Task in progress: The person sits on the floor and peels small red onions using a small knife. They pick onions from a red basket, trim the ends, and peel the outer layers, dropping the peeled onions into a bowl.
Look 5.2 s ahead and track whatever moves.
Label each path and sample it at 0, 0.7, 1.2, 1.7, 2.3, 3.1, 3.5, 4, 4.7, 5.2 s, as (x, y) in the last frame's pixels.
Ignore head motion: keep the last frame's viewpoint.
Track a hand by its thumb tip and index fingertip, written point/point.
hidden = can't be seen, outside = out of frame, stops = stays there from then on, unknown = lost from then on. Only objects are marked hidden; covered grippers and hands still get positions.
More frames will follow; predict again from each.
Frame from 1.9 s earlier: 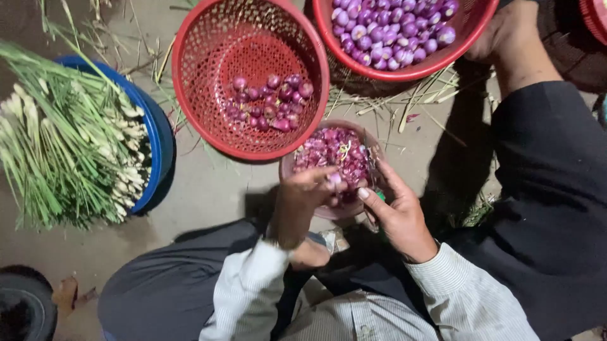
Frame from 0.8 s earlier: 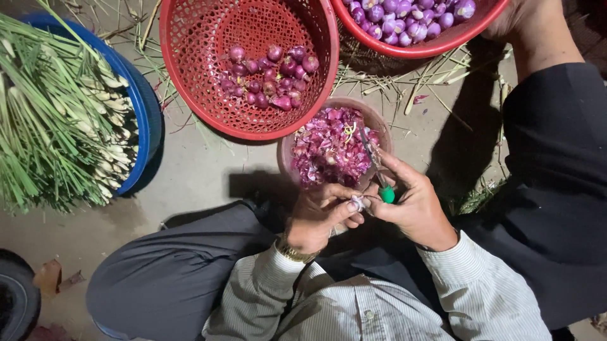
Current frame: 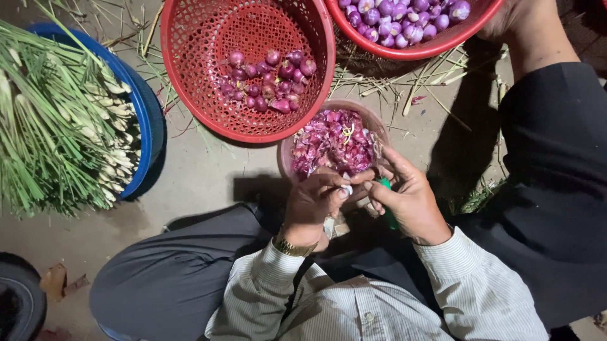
small green-handled knife: (383, 182) (374, 171) (379, 167) (374, 159) (368, 167) (361, 191) (349, 207) (347, 205) (350, 201) (363, 189)
small pale purple onion: (345, 190) (348, 196) (372, 126) hidden hidden hidden hidden hidden hidden hidden
small red onion: (280, 105) (280, 105) (280, 105) (280, 105) (294, 123) (320, 156) (317, 187) (324, 187) (331, 193) (318, 179)
left hand: (345, 191)/(344, 185) (349, 192)/(354, 188) (371, 125)/(370, 126) (224, 75)/(220, 75) (293, 111)/(291, 97) (327, 165)/(322, 136) (329, 206)/(315, 174) (333, 203)/(318, 184) (338, 202)/(327, 184) (319, 185)/(317, 157)
right hand: (367, 188)/(377, 143) (356, 199)/(366, 148) (364, 166)/(374, 139) (355, 163)/(359, 178) (348, 185)/(358, 149) (364, 187)/(349, 152) (349, 224)/(331, 184) (352, 221)/(337, 186) (352, 209)/(344, 189) (358, 190)/(354, 150)

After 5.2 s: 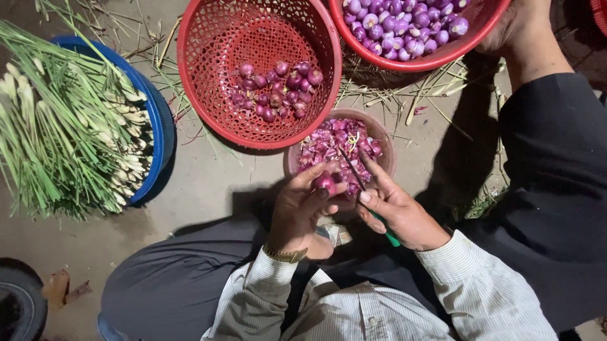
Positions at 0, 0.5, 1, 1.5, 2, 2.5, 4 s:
small green-handled knife: (367, 194) (367, 198) (363, 203) (350, 207) (349, 203) (367, 211) (363, 209)
left hand: (324, 190)/(322, 163) (317, 186)/(312, 164) (322, 190)/(311, 173) (328, 195)/(312, 183) (337, 197)/(320, 188) (313, 189)/(316, 177) (332, 196)/(324, 182)
right hand: (363, 194)/(358, 156) (376, 185)/(359, 163) (371, 196)/(353, 169) (359, 219)/(342, 185) (357, 212)/(344, 187) (361, 194)/(355, 170) (364, 206)/(345, 178)

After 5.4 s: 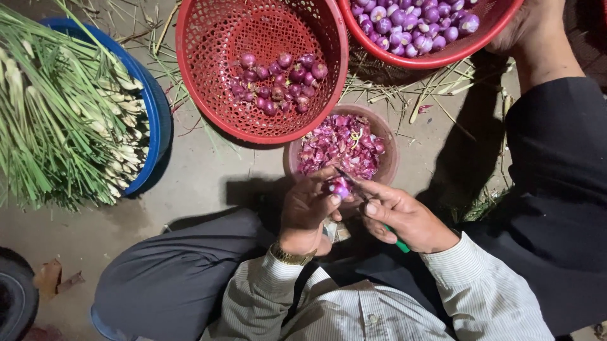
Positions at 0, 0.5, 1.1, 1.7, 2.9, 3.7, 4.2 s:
small green-handled knife: (370, 206) (367, 201) (366, 204) (366, 197) (384, 186) (376, 184) (401, 161)
small red onion: (340, 188) (334, 183) (338, 186) (342, 186) (355, 196) (342, 158) hidden
left hand: (337, 196)/(333, 173) (329, 192)/(322, 174) (340, 194)/(327, 187) (340, 197)/(330, 182) (349, 204)/(344, 182) (332, 147)/(342, 140) (284, 90)/(279, 86)
right hand: (369, 209)/(357, 179) (368, 202)/(358, 176) (365, 205)/(354, 175) (366, 197)/(358, 173) (368, 199)/(382, 149) (373, 173)/(370, 150) (374, 164)/(375, 168)

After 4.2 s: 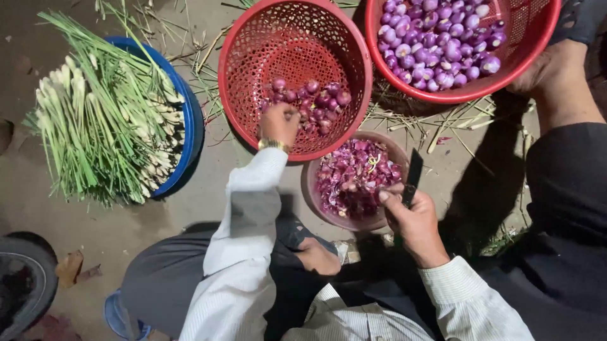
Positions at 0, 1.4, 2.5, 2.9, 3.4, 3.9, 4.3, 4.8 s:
small green-handled knife: (409, 192) (366, 234) (369, 236) (373, 237) (373, 241) (385, 229) (378, 229) (377, 227)
small sprouted red onion: hidden (343, 207) (348, 220) (354, 224) (348, 214) (346, 205) (351, 210) (351, 209)
left hand: (301, 117)/(296, 112) (342, 220)/(335, 195) (356, 233)/(344, 214) (361, 229)/(352, 217) (351, 218)/(343, 205) (344, 214)/(341, 195) (344, 214)/(339, 203) (341, 212)/(337, 202)
right hand: (383, 193)/(384, 197) (370, 249)/(360, 208) (371, 249)/(357, 217) (374, 239)/(366, 219) (370, 235)/(365, 211) (383, 225)/(375, 192) (379, 229)/(369, 198) (377, 229)/(370, 200)

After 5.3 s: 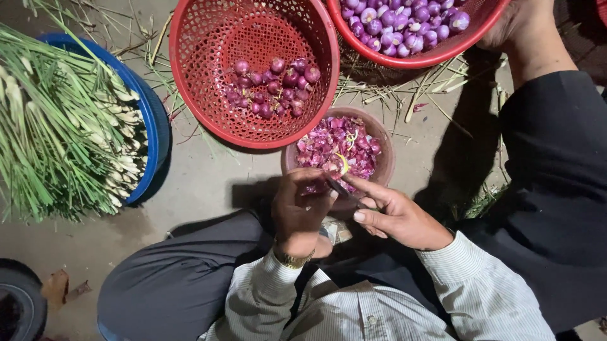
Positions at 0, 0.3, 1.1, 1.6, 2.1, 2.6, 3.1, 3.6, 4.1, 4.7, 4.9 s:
small green-handled knife: (355, 202) (357, 203) (366, 196) (365, 201) (364, 200) (361, 205) (370, 194) (357, 203) (363, 198) (359, 201) (358, 199)
left hand: (340, 191)/(323, 173) (343, 189)/(330, 183) (323, 183)/(316, 170) (327, 184)/(321, 171) (331, 185)/(326, 172) (338, 192)/(327, 176) (331, 185)/(329, 169) (338, 193)/(325, 175) (342, 193)/(328, 178) stops
right hand: (361, 216)/(347, 175) (358, 213)/(346, 176) (363, 194)/(352, 163) (364, 204)/(348, 166) (362, 203)/(351, 173) (360, 208)/(349, 172) (368, 194)/(359, 154) (363, 216)/(349, 177) (365, 207)/(350, 178) (360, 214)/(346, 174) (360, 211)/(344, 175)

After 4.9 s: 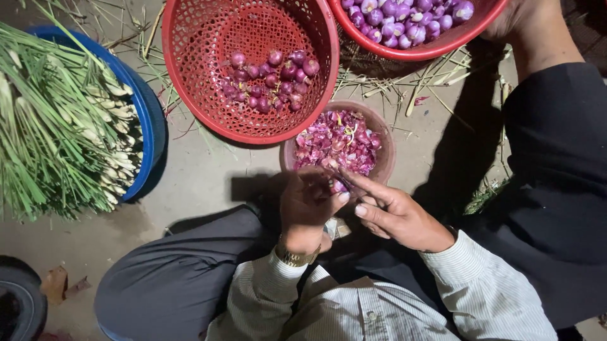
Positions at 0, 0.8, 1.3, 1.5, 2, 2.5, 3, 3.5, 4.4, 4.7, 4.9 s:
small green-handled knife: (358, 197) (358, 197) (373, 189) (368, 202) (371, 207) (365, 198) (373, 200) (372, 192) (365, 197) (368, 192) (368, 191)
left hand: (347, 191)/(325, 178) (352, 191)/(326, 173) (335, 189)/(334, 173) (342, 189)/(335, 173) (336, 185)/(335, 175) (343, 192)/(335, 178) (334, 192)/(331, 167) (332, 190)/(332, 171) (340, 191)/(334, 175) stops
right hand: (361, 209)/(344, 173) (359, 211)/(345, 172) (372, 189)/(362, 158) (368, 209)/(354, 164) (368, 215)/(351, 168) (369, 214)/(348, 181) (380, 203)/(363, 166) (376, 189)/(361, 162) (370, 206)/(349, 180) (370, 197)/(354, 171) (370, 196)/(355, 169)

